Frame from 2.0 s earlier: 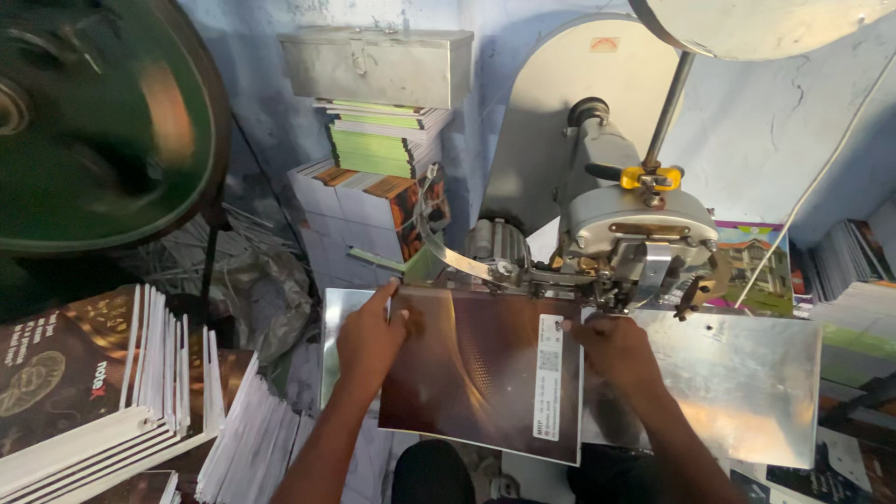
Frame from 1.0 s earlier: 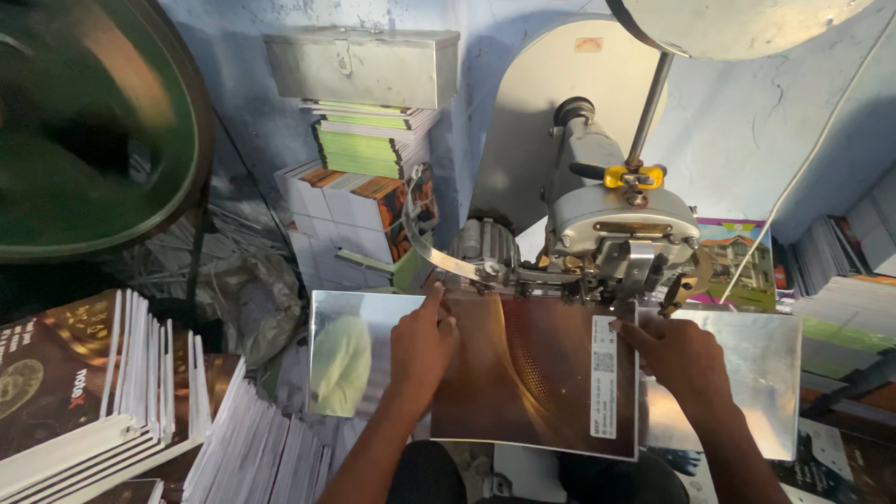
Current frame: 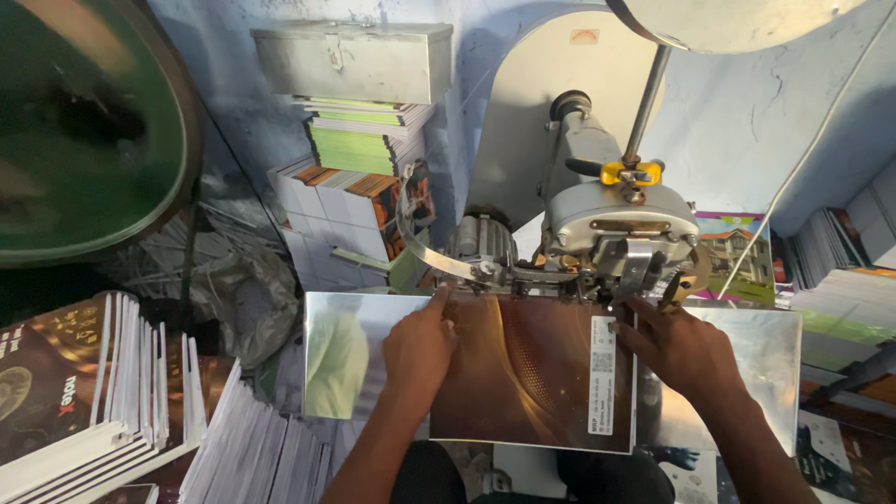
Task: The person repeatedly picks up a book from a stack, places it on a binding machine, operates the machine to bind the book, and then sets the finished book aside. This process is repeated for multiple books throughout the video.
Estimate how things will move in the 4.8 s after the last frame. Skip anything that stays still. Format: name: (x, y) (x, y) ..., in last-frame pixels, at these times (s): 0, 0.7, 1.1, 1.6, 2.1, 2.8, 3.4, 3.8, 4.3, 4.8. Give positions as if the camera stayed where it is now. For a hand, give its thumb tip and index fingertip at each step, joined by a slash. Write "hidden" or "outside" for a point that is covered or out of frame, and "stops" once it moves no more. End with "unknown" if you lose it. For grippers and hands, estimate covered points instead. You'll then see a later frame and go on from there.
brown noteX notebook: (533, 372) (571, 372) (592, 372) (611, 376) (622, 376) (657, 378) (666, 380) (667, 380) (728, 381) (780, 367)
left hand: (450, 325)/(442, 288) (482, 329)/(485, 299) (499, 330)/(507, 297) (519, 335)/(525, 302) (526, 331)/(535, 298) (560, 345)/(571, 319) (564, 348)/(580, 316) (578, 359)/(583, 318) (621, 397)/(616, 339) (727, 414)/(694, 352)
right hand: (619, 333)/(631, 302) (626, 324)/(631, 298) (627, 334)/(629, 290) (642, 337)/(648, 294) (627, 321)/(627, 301) (634, 316)/(641, 298) (643, 320)/(652, 312) (663, 350)/(673, 311) (723, 351)/(719, 290) (796, 360)/(804, 328)

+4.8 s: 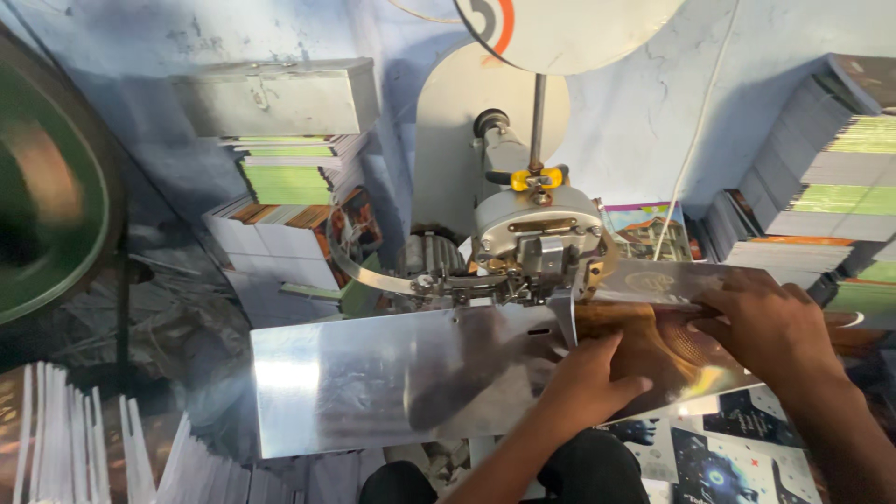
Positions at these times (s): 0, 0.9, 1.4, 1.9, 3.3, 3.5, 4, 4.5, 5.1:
brown noteX notebook: (686, 336) (751, 307) (738, 290) (770, 293) (730, 417) (676, 443) (641, 454) stops
left hand: (648, 385)/(618, 334) (768, 314)/(736, 292) (676, 288)/(680, 270) (670, 286)/(673, 279) (614, 303)/(627, 293) (609, 302)/(623, 294) (596, 308)/(608, 298) (525, 313)/(534, 304) (467, 344)/(470, 331)
right hand: (698, 328)/(700, 298) (764, 394)/(768, 340) (714, 391)/(743, 338) (794, 407)/(781, 393) (721, 437)/(734, 440) (697, 449)/(715, 443) (732, 371)/(765, 366) (614, 356)/(625, 319) (514, 362)/(507, 326)

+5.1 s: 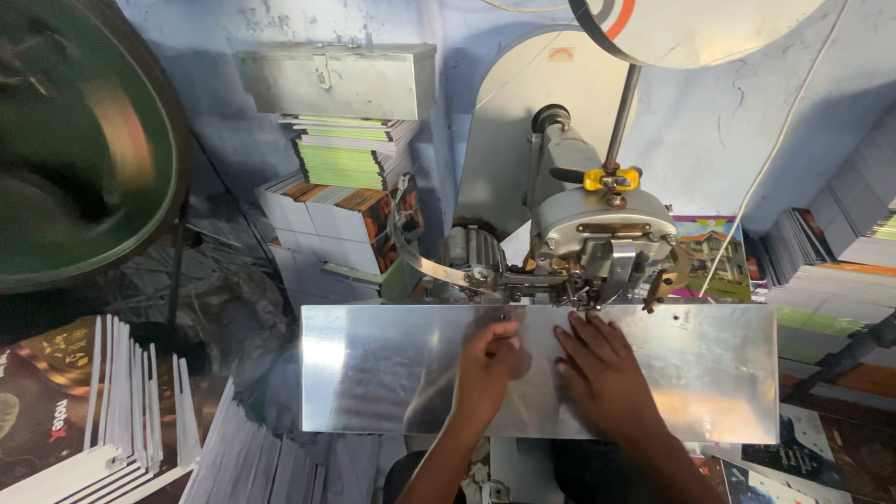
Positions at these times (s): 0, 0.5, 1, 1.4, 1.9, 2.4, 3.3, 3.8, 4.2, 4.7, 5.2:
brown noteX notebook: (38, 398) (38, 398) (38, 398) (38, 398) outside outside outside (117, 443) (250, 460) (359, 409) (382, 405)
left hand: (514, 343)/(517, 330) (453, 352)/(450, 333) (323, 364)/(303, 336) (149, 404)/(32, 386) (44, 462)/(33, 478) outside outside (120, 454)/(115, 400) (245, 444)/(265, 364) (322, 394)/(354, 339) (349, 385)/(375, 321)
right hand: (564, 367)/(560, 329) (512, 353)/(506, 314) (500, 353)/(498, 310) (502, 352)/(499, 309) (503, 351)/(500, 310) (501, 351)/(498, 310) (501, 350)/(500, 308) (502, 349)/(500, 307) (493, 336)/(502, 315) (471, 392)/(459, 363) (483, 380)/(472, 366)

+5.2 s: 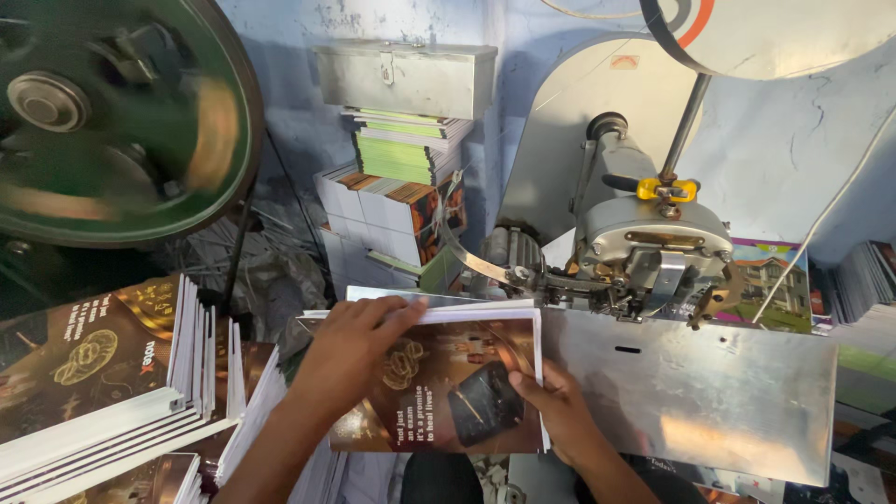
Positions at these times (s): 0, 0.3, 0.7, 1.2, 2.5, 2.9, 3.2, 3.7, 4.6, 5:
brown noteX notebook: (427, 381) (427, 377) (421, 377) (401, 386) (336, 343) (374, 341) (407, 351) (430, 358) (485, 371) (517, 375)
left hand: (389, 364)/(420, 305) (382, 347)/(392, 320) (326, 345)/(323, 334) (315, 445)/(321, 408) (224, 375)/(236, 352) (254, 305)/(283, 323) (307, 296)/(317, 295) (358, 303)/(357, 291) (409, 311)/(396, 314) (440, 316)/(429, 322)
right hand: (516, 377)/(505, 363) (514, 380)/(503, 360) (511, 381)/(501, 361) (490, 376)/(479, 359) (447, 415)/(432, 395) (462, 371)/(452, 360) (489, 335)/(476, 334) (506, 323)/(520, 329) (565, 335)/(580, 357) (598, 339)/(617, 365)

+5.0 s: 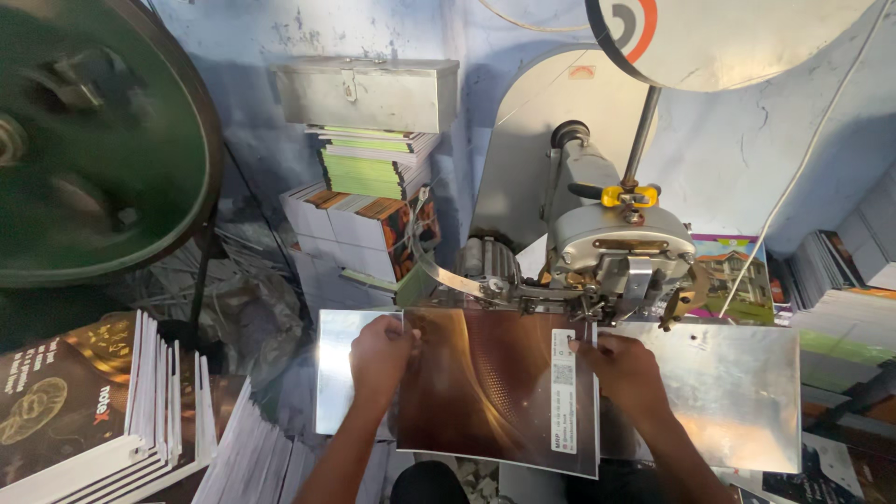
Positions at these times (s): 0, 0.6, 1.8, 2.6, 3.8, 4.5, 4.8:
brown noteX notebook: (497, 388) (525, 390) (545, 391) (571, 391) (609, 398) (635, 399) (657, 402)
left hand: (418, 332)/(408, 339) (442, 338)/(425, 338) (462, 337)/(446, 337) (490, 337)/(492, 320) (524, 343)/(526, 324) (546, 345)/(547, 330) (563, 358)/(569, 340)
right hand: (575, 345)/(596, 370) (602, 350)/(629, 371) (624, 359)/(631, 317) (627, 366)/(634, 312) (665, 369)/(672, 327) (637, 342)/(639, 325) (616, 340)/(620, 320)

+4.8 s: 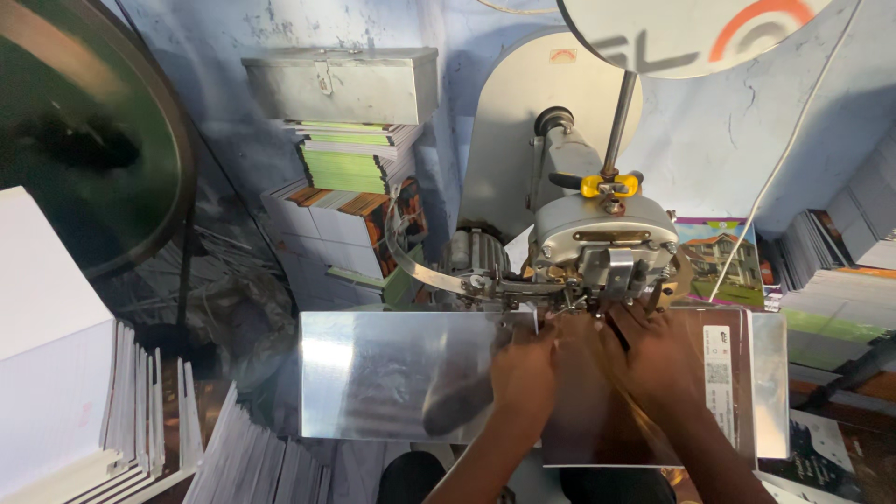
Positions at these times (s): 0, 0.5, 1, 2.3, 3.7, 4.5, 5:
brown noteX notebook: (645, 388) (661, 387) (665, 385) (744, 384) (887, 395) outside outside
left hand: (550, 347)/(556, 329) (565, 352)/(570, 322) (563, 356)/(568, 318) (659, 406)/(653, 349) (842, 381)/(844, 362) (848, 397)/(836, 342) (840, 393)/(809, 354)
right hand: (602, 328)/(606, 307) (615, 328)/(620, 313) (619, 328)/(623, 311) (760, 342)/(771, 322) (847, 480)/outside outside outside

